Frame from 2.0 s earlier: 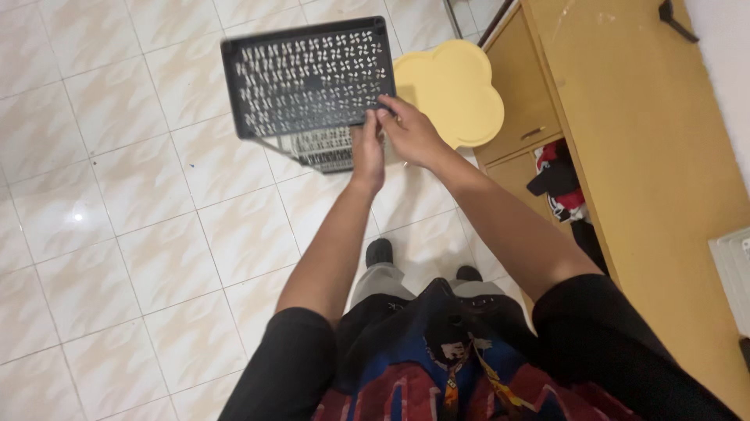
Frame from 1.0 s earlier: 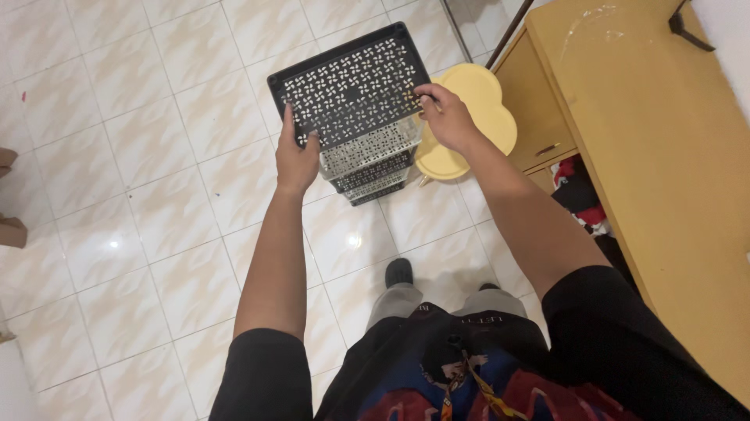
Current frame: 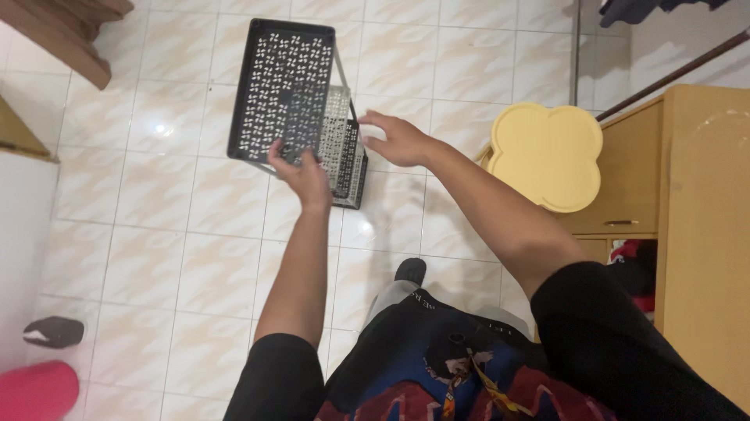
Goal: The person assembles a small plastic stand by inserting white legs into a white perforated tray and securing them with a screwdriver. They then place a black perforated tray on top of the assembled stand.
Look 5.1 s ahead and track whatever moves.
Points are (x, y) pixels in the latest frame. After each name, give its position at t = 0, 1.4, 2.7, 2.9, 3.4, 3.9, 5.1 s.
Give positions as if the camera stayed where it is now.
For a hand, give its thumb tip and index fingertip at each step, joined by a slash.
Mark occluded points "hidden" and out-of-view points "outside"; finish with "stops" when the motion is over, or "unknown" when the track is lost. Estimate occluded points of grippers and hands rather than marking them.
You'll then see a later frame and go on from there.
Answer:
black and white tiered plastic rack: (299, 111) outside outside outside outside outside outside
left hand: (307, 153)/(282, 140) outside outside outside outside outside outside/(490, 404)
right hand: (364, 142)/(359, 121) outside outside outside outside outside outside

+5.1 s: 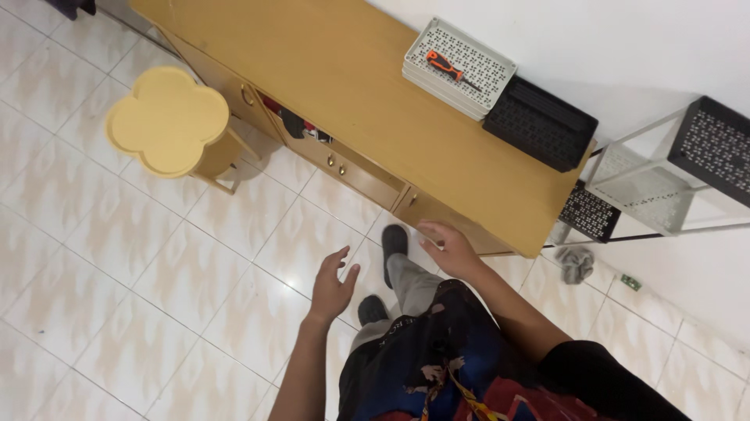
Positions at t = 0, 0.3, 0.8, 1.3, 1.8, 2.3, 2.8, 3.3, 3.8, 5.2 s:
orange and black screwdriver: (452, 71) (452, 71) (452, 71) (452, 71) (452, 71) (460, 82) (463, 133) (489, 141) (476, 121) (476, 121)
white perforated tray: (461, 66) (461, 66) (461, 66) (461, 66) (461, 66) (461, 66) (461, 66) (461, 66) (469, 81) (342, 132)
left hand: (358, 268)/(348, 248) (374, 242)/(364, 220) (371, 179)/(365, 160) (365, 154)/(370, 139) (361, 151)/(362, 137) (358, 162)/(357, 148) (355, 154)/(353, 141) (357, 162)/(357, 149) (346, 162)/(346, 150) (289, 135)/(286, 124)
right hand: (420, 241)/(418, 224) (432, 210)/(431, 196) (441, 168)/(441, 159) (442, 156)/(450, 149) (467, 131)/(475, 121) (482, 99)/(478, 99) (474, 164)/(472, 163) (497, 170)/(496, 166) (486, 122)/(485, 116) (398, 138)/(401, 139)

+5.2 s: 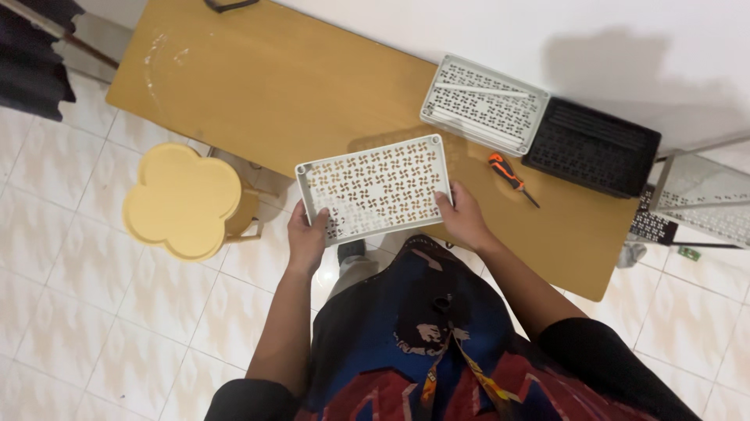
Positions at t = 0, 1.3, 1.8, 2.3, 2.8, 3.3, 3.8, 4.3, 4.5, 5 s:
white perforated tray: (375, 189) (386, 201) (395, 191) (390, 155) (389, 146) (389, 146) (389, 146) (378, 144) (375, 145) (360, 139)
white plastic leg rod: hidden hidden hidden hidden hidden (487, 108) (441, 185) (429, 193) (416, 200) (410, 197)
left hand: (326, 210)/(320, 196) (347, 217)/(338, 205) (363, 221)/(342, 198) (386, 208)/(358, 178) (385, 237)/(375, 223) (381, 240)/(371, 229) (382, 235)/(376, 225) (406, 216)/(394, 192) (377, 209)/(370, 198) (357, 202)/(353, 179)
right hand: (437, 193)/(439, 190) (445, 224)/(440, 209) (450, 223)/(449, 216) (430, 226)/(424, 200) (518, 132)/(514, 123) (526, 136)/(522, 121) (473, 196)/(473, 191) (458, 207)/(458, 200) (444, 210)/(442, 203) (436, 204)/(435, 198)

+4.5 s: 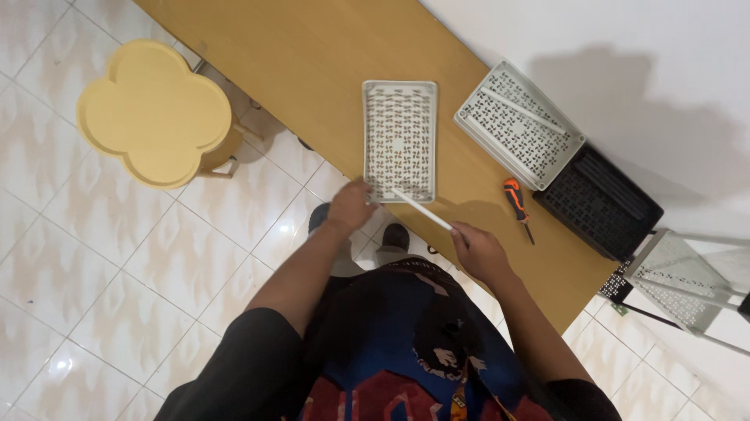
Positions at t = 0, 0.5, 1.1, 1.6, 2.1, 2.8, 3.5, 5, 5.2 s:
white perforated tray: (398, 141) (388, 132) (381, 121) (380, 117) (380, 118) (356, 91) (352, 103) (365, 151) (372, 141)
white plastic leg rod: (427, 213) (423, 209) (407, 194) (393, 183) (389, 182) (381, 168) (384, 165) (442, 213) (442, 210)
left hand: (377, 207)/(372, 193) (360, 194)/(362, 169) (381, 187)/(380, 176) (381, 185)/(381, 173) (380, 183)/(379, 173) (358, 171)/(331, 139) (339, 135)/(329, 117) (370, 178)/(357, 144) (370, 172)/(359, 141)
right hand: (453, 232)/(451, 224) (450, 225)/(449, 218) (434, 211)/(435, 206) (409, 197)/(412, 198) (408, 188)/(409, 189) (409, 178)/(411, 178) (402, 177)/(418, 178) (378, 205)/(395, 201) (379, 198)/(389, 198)

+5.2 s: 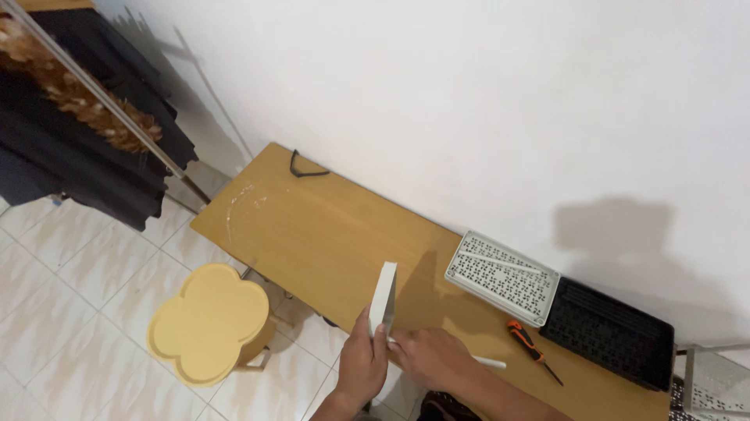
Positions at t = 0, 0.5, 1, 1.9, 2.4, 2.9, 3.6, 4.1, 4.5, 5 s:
white perforated tray: (383, 302) (381, 299) (348, 292) (339, 267) (350, 265) stops
white plastic leg rod: (445, 352) (401, 340) (365, 330) (315, 296) (333, 302) (324, 308) stops
white plastic leg rod: hidden hidden hidden hidden hidden hidden (513, 311) (514, 320) (527, 310) (433, 315)
left hand: (382, 325)/(373, 302) (360, 320)/(351, 296) (326, 336)/(321, 319) (319, 312)/(314, 301) (339, 326)/(336, 311) (402, 346)/(402, 336) (493, 314)/(495, 302) (488, 314)/(495, 309) (497, 307)/(506, 297) (411, 331)/(409, 337)
right hand: (391, 347)/(402, 347) (401, 344)/(408, 342) (372, 328)/(375, 325) (306, 295)/(311, 285) (330, 303)/(334, 292) (444, 354)/(454, 333) (539, 330)/(538, 320) (535, 330)/(532, 328) (545, 317)/(546, 315) (421, 326)/(418, 318)

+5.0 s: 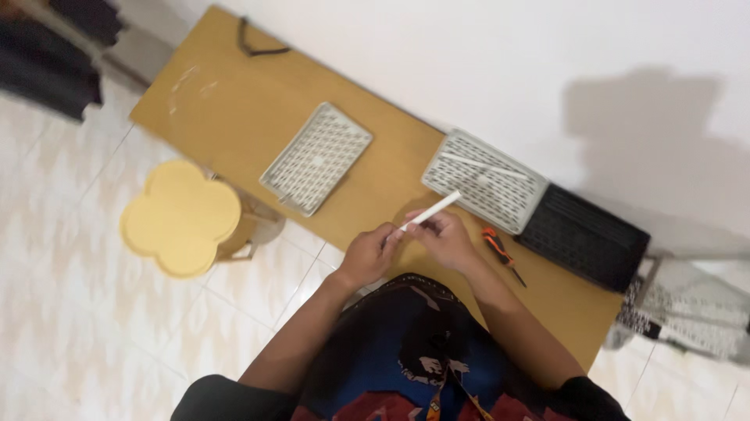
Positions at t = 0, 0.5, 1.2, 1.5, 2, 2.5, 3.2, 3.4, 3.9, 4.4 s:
white perforated tray: (316, 158) (316, 158) (326, 168) (341, 200) (354, 206) (322, 183) (295, 159) (329, 165) (339, 165) (350, 160)
white plastic leg rod: (294, 203) (294, 203) (335, 194) (342, 184) (310, 169) (394, 115) (375, 179) (378, 224) (353, 246) (340, 239)
white plastic leg rod: (424, 216) (366, 224) (380, 219) (387, 211) (397, 216) (385, 234) (403, 220) (403, 219) (366, 225) (334, 238)
left hand: (401, 234)/(398, 239) (315, 231)/(307, 223) (336, 198)/(331, 196) (325, 186)/(320, 182) (283, 185)/(274, 175) (351, 233)/(352, 226) (295, 214)/(279, 196) (296, 208)/(282, 193) (301, 213)/(292, 198) (305, 223)/(300, 200)
right hand: (410, 227)/(408, 219) (360, 224)/(360, 225) (372, 228)/(369, 225) (369, 224)/(377, 222) (375, 223)/(383, 227) (367, 214)/(365, 228) (406, 221)/(403, 215) (397, 246)/(398, 223) (384, 255)/(381, 233) (356, 255)/(349, 239)

